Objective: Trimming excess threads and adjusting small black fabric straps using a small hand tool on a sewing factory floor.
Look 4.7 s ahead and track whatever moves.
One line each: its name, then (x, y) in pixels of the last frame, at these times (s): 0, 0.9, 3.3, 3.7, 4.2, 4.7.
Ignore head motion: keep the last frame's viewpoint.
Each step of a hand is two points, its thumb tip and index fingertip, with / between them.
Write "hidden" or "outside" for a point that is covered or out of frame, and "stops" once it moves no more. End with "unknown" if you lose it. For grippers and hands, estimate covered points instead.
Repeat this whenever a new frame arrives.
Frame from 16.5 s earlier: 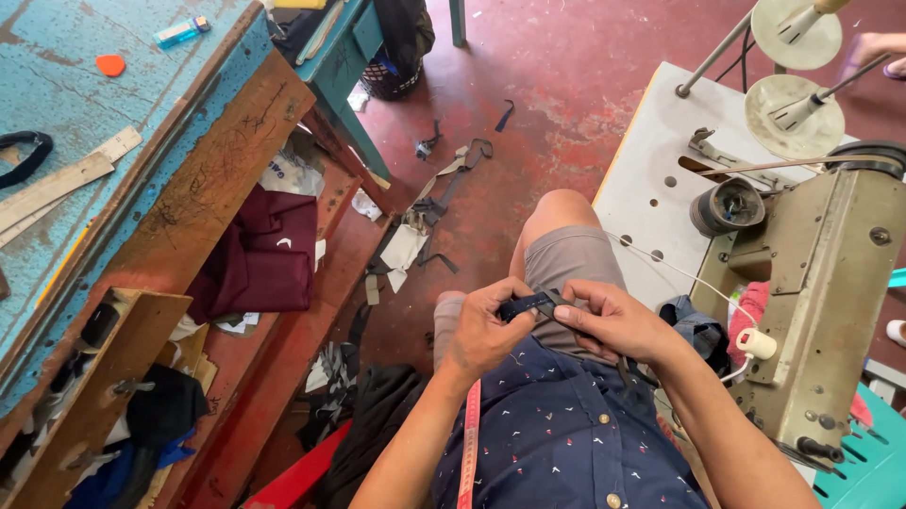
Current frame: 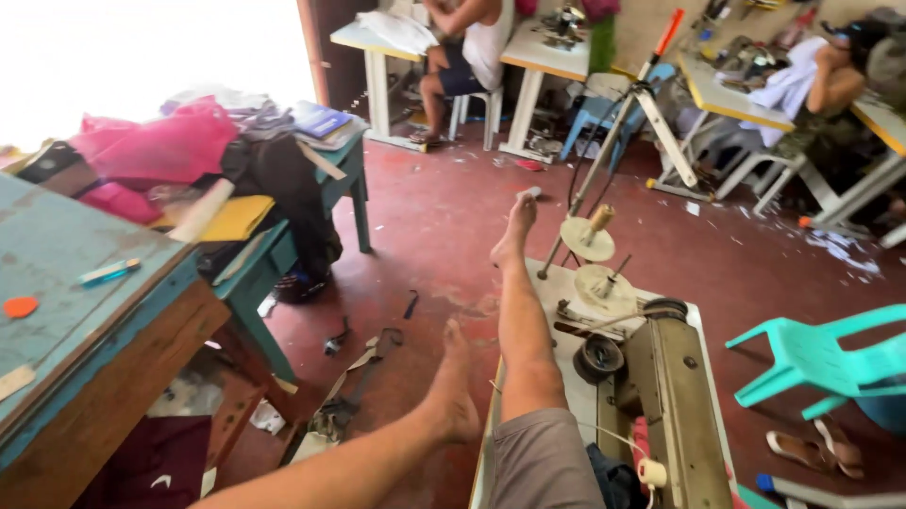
left hand: (445, 323)/(478, 340) (540, 332)/(576, 346) (513, 392)/(545, 399) (542, 329)/(569, 341) (533, 332)/(572, 352) (537, 331)/(577, 356)
right hand: (527, 192)/(522, 193) (546, 210)/(547, 206) (532, 246)/(559, 198) (523, 238)/(564, 200) (520, 231)/(567, 198) outside/(581, 470)

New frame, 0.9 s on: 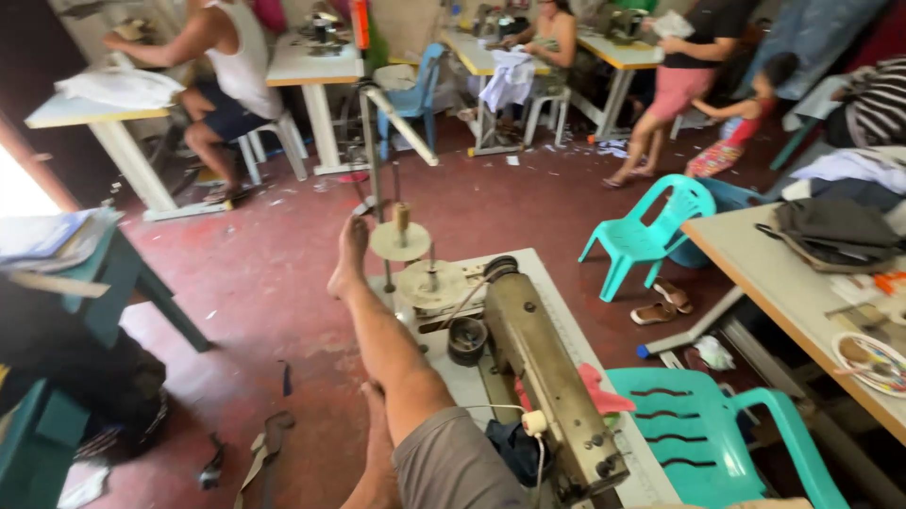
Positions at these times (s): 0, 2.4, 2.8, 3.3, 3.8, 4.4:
left hand: (363, 375)/(412, 365) (360, 453)/(403, 433) (366, 370)/(404, 362) (364, 374)/(414, 369) (370, 369)/(420, 372) (374, 373)/(428, 373)
right hand: (341, 238)/(345, 232) (351, 275)/(356, 218) (339, 272)/(362, 217) (332, 266)/(364, 215) outside/(477, 468) outside

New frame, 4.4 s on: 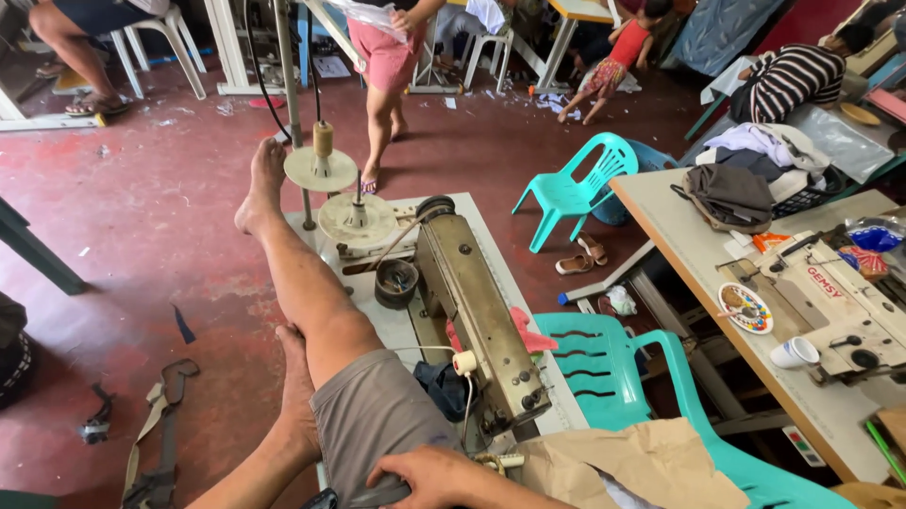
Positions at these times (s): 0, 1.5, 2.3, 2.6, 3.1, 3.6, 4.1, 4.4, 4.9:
dark navy fabric strap: hidden (290, 508) (316, 460) (316, 462) (333, 474) (327, 477) (318, 482) (322, 486) (325, 493)
left hand: (283, 326)/(348, 325) (273, 324)/(336, 326) (326, 461)/(330, 444) (328, 463)/(335, 446) (344, 474)/(351, 465) (330, 484)/(336, 473) (332, 478)/(336, 464) (335, 482)/(343, 469) (334, 493)/(342, 486)
right hand: outside/(371, 486) outside/(371, 485) (372, 460)/(385, 460) (372, 461)/(386, 463) (381, 462)/(391, 471) (395, 447)/(404, 460) (381, 469)/(397, 478) (380, 468)/(396, 475) (389, 453)/(401, 465)

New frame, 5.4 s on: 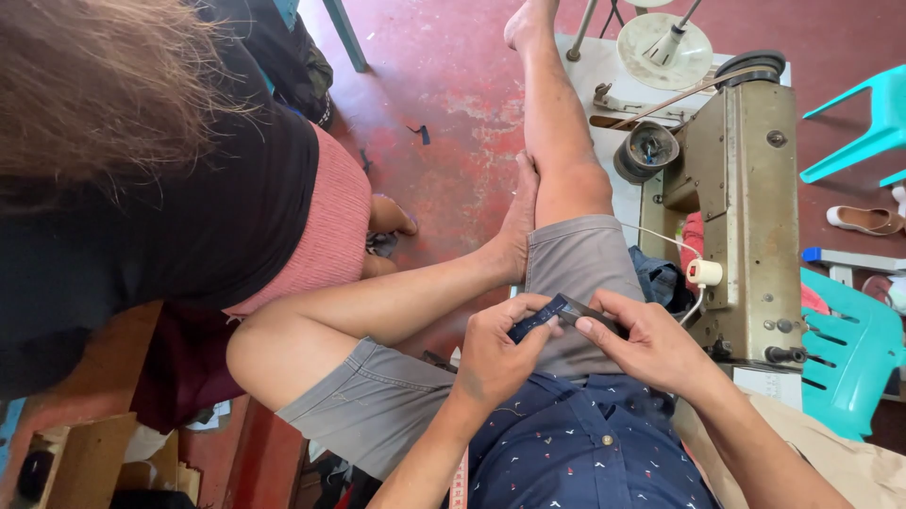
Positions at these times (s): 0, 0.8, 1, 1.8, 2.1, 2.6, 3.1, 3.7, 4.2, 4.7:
dark navy fabric strap: (538, 317) (531, 314) (541, 300) (556, 267) (571, 278) (583, 280) (588, 289) (585, 294) (581, 294) (599, 285)
dark metal scissors: (600, 320) (604, 316) (611, 305) (627, 289) (639, 297) (632, 324) (635, 310) (634, 306) (636, 303) (660, 286)
left hand: (552, 320)/(561, 314) (537, 321)/(552, 311) (552, 313)/(562, 284) (572, 308)/(571, 263) (582, 322)/(586, 259) (596, 306)/(594, 290) (576, 294)/(579, 296) (575, 293)/(577, 290) (582, 303)/(579, 291) (515, 276)/(509, 287)
right hand: (587, 322)/(596, 337) (594, 320)/(602, 329) (594, 319)/(596, 318) (593, 290)/(603, 286) (610, 284)/(615, 282) (618, 299)/(601, 296) (608, 301)/(598, 298) (606, 295)/(605, 289) (601, 298)/(603, 294) (621, 286)/(627, 283)

